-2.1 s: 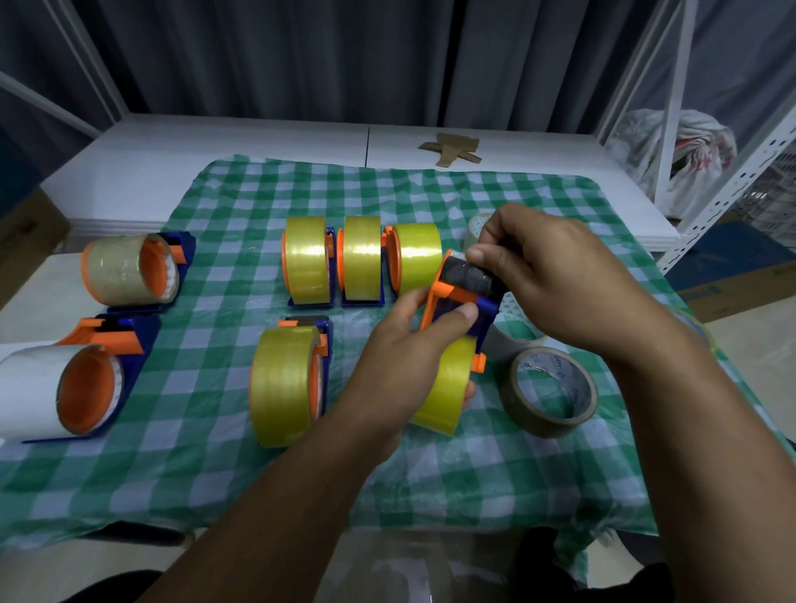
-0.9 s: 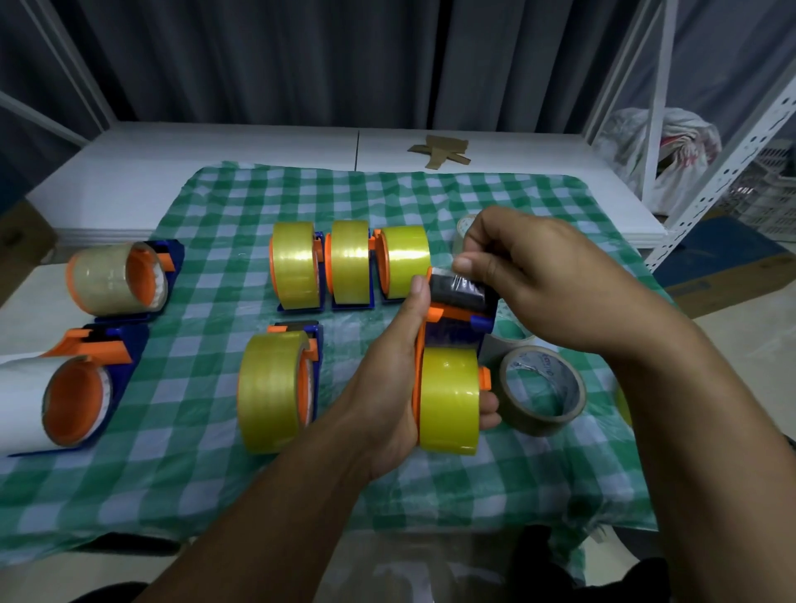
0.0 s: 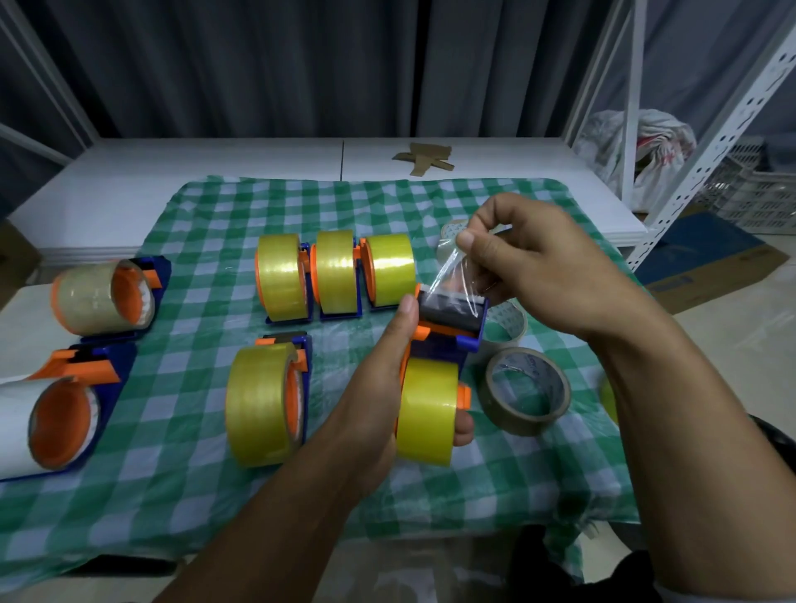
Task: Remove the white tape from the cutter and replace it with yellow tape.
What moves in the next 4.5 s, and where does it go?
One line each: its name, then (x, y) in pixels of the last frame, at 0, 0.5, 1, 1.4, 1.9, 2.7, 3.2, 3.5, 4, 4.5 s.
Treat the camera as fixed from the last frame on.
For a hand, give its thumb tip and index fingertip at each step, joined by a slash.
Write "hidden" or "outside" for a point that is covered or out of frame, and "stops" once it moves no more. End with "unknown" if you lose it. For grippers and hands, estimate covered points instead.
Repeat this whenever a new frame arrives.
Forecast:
tape dispenser loaded with yellow tape: (435, 373) (430, 377) (424, 376) (422, 370) (424, 364) (420, 361) (420, 359) (419, 359) (383, 347) (373, 350)
left hand: (421, 299)/(474, 350) (430, 305)/(454, 349) (426, 304)/(453, 349) (422, 300)/(442, 346) (415, 296)/(446, 334) (400, 288)/(452, 327) (399, 283)/(457, 327) (398, 281)/(461, 323) (348, 255)/(426, 313) (318, 253)/(408, 302)
right hand: (461, 235)/(473, 254) (464, 247)/(455, 243) (453, 240)/(443, 264) (432, 265)/(441, 215) (430, 280)/(440, 247) (421, 281)/(454, 249) (424, 280)/(455, 254) (435, 292)/(454, 264) (433, 280)/(442, 285) (420, 319)/(411, 337)

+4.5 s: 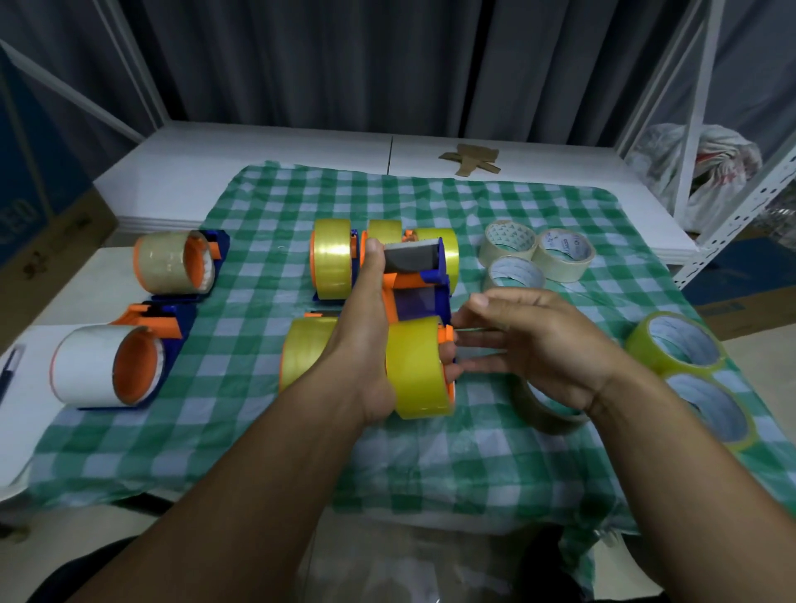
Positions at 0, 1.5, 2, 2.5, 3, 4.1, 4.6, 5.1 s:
tape dispenser loaded with yellow tape: (418, 331) (409, 387) (401, 388) (399, 383) (400, 393) hidden (392, 406) (392, 406)
left hand: (379, 235)/(454, 290) (443, 363)/(441, 351) (431, 356)/(423, 345) (419, 356)/(416, 342) (422, 369)/(396, 367) (404, 344)/(394, 349) (438, 282)/(424, 305) (421, 307)/(420, 307)
right hand: (468, 305)/(456, 322) (439, 310)/(392, 345) (425, 310)/(383, 348) (426, 304)/(383, 350) (417, 306)/(381, 363) (419, 305)/(389, 356) (437, 276)/(435, 306) (441, 269)/(447, 283)

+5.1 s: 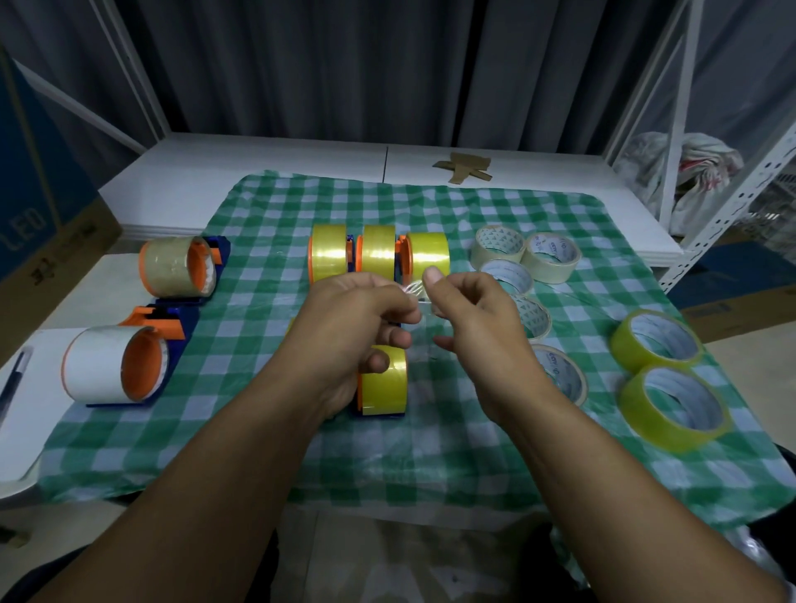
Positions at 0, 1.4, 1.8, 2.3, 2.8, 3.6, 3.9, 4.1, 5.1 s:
scrap of clear tape: (415, 291) (412, 304) (413, 291) (411, 288) (421, 279) (471, 313) (501, 301) (547, 299) (715, 322)
left hand: (412, 304)/(411, 304) (401, 314)/(427, 302) (400, 290)/(434, 302) (416, 288)/(424, 293) (412, 284)/(425, 282) (472, 327)/(487, 320) (498, 318)/(507, 302) (544, 314)/(554, 299) (711, 325)/(742, 330)
right hand: (430, 269)/(437, 282) (424, 303)/(423, 303) (431, 297)/(432, 299) (428, 300)/(430, 297) (426, 288)/(429, 283) (470, 320)/(480, 299) (511, 310)/(526, 295) (566, 306)/(565, 304) (729, 323)/(733, 326)

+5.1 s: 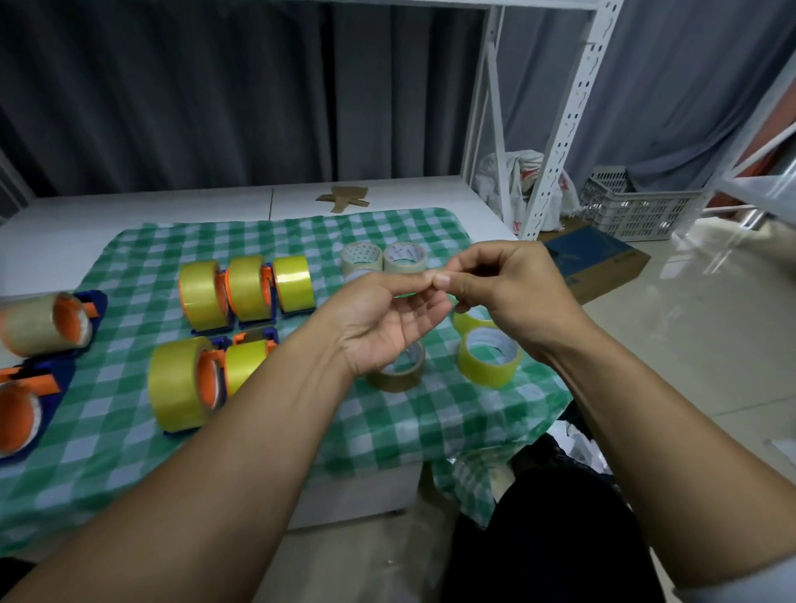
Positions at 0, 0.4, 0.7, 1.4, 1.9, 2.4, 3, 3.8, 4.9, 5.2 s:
orange and blue tape cutter: (27, 400) (27, 400) (27, 400) (27, 400) (27, 400) (27, 400) (27, 400) (24, 427) (149, 203) (223, 213)
white tape roll: (15, 420) (15, 420) (15, 420) (15, 420) (15, 420) (15, 420) (15, 420) (12, 436) (160, 248) (237, 255)
scrap of clear tape: (434, 279) (495, 271) (538, 298) hidden hidden hidden hidden hidden hidden hidden
left hand: (435, 282)/(450, 281) (498, 278)/(509, 278) (521, 307)/(525, 304) (559, 330)/(567, 331) (542, 314)/(548, 314) (401, 280)/(415, 278) (133, 276)/(142, 286) (8, 391)/outside (112, 218)/(129, 223) (208, 228)/(226, 229)
right hand: (438, 278)/(443, 279) (504, 272)/(506, 279) (547, 298)/(552, 307) (624, 371)/(627, 372) (602, 354)/(601, 358) (456, 272)/(462, 301) (201, 287)/(200, 295) (75, 333)/(92, 330) (143, 224)/(156, 242) (231, 240)/(235, 252)

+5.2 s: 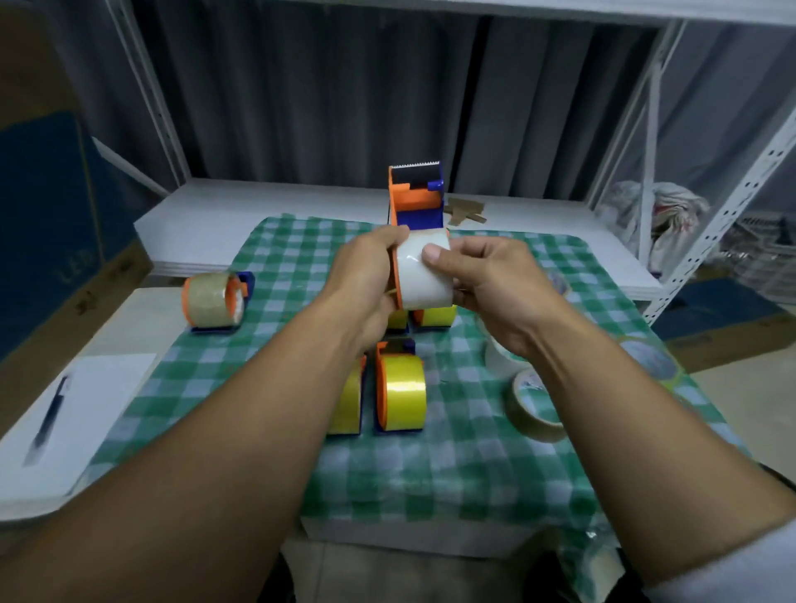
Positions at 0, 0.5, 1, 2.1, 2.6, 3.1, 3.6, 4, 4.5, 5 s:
orange and blue tape cutter: (418, 224) (442, 247) (445, 253) (446, 248) (442, 250) (441, 247) (447, 249) (448, 247) (447, 263) (455, 271)
white tape roll: (423, 269) (441, 297) (442, 298) (444, 297) (447, 299) (446, 294) (447, 299) (455, 297) (472, 302) (526, 292)
left hand: (405, 238)/(420, 241) (426, 269)/(448, 272) (429, 272)/(452, 273) (435, 262)/(464, 270) (440, 267)/(466, 273) (440, 264)/(457, 273) (434, 254)/(448, 274) (437, 249)/(452, 272) (440, 256)/(450, 276) (462, 266)/(469, 282)
right hand: (431, 254)/(430, 266) (477, 261)/(479, 278) (469, 263)/(459, 278) (466, 254)/(427, 272) (466, 261)/(442, 277) (468, 259)/(432, 274) (440, 282)/(446, 275) (452, 292)/(458, 268) (468, 301)/(473, 271) (525, 256)/(522, 273)

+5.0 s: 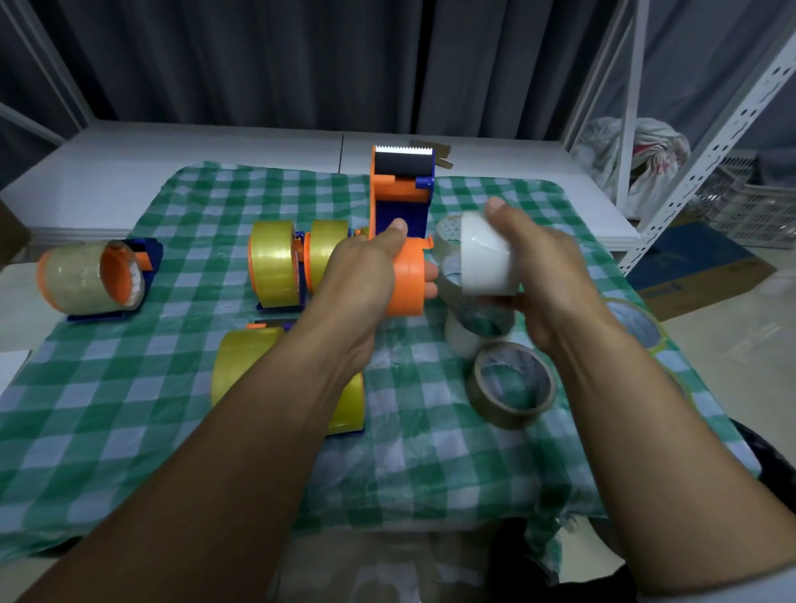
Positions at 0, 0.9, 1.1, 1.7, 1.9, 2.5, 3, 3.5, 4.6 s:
orange and blue tape cutter: (402, 229) (443, 242) (442, 245) (446, 248) (446, 254) (441, 248) (421, 240) (350, 197) (340, 187)
white tape roll: (488, 254) (526, 275) (523, 275) (527, 281) (527, 285) (527, 285) (527, 285) (527, 285) hidden
yellow tape roll: (636, 326) (636, 326) (636, 326) (636, 326) (636, 326) (603, 292) (578, 266) (444, 215) (394, 229)
left hand: (404, 222)/(415, 243) (457, 252)/(458, 257) (458, 256)/(460, 261) (465, 260)/(466, 265) (469, 267)/(472, 270) (463, 263)/(464, 266) (434, 261)/(439, 258) (381, 224)/(387, 218) (396, 240)/(382, 214)
right hand: (487, 206)/(485, 229) (511, 289)/(547, 250) (508, 288)/(547, 253) (528, 282)/(553, 259) (550, 293)/(567, 280) (592, 327)/(594, 312) (587, 253)/(582, 242) (469, 220)/(490, 183) (411, 238)/(416, 234)

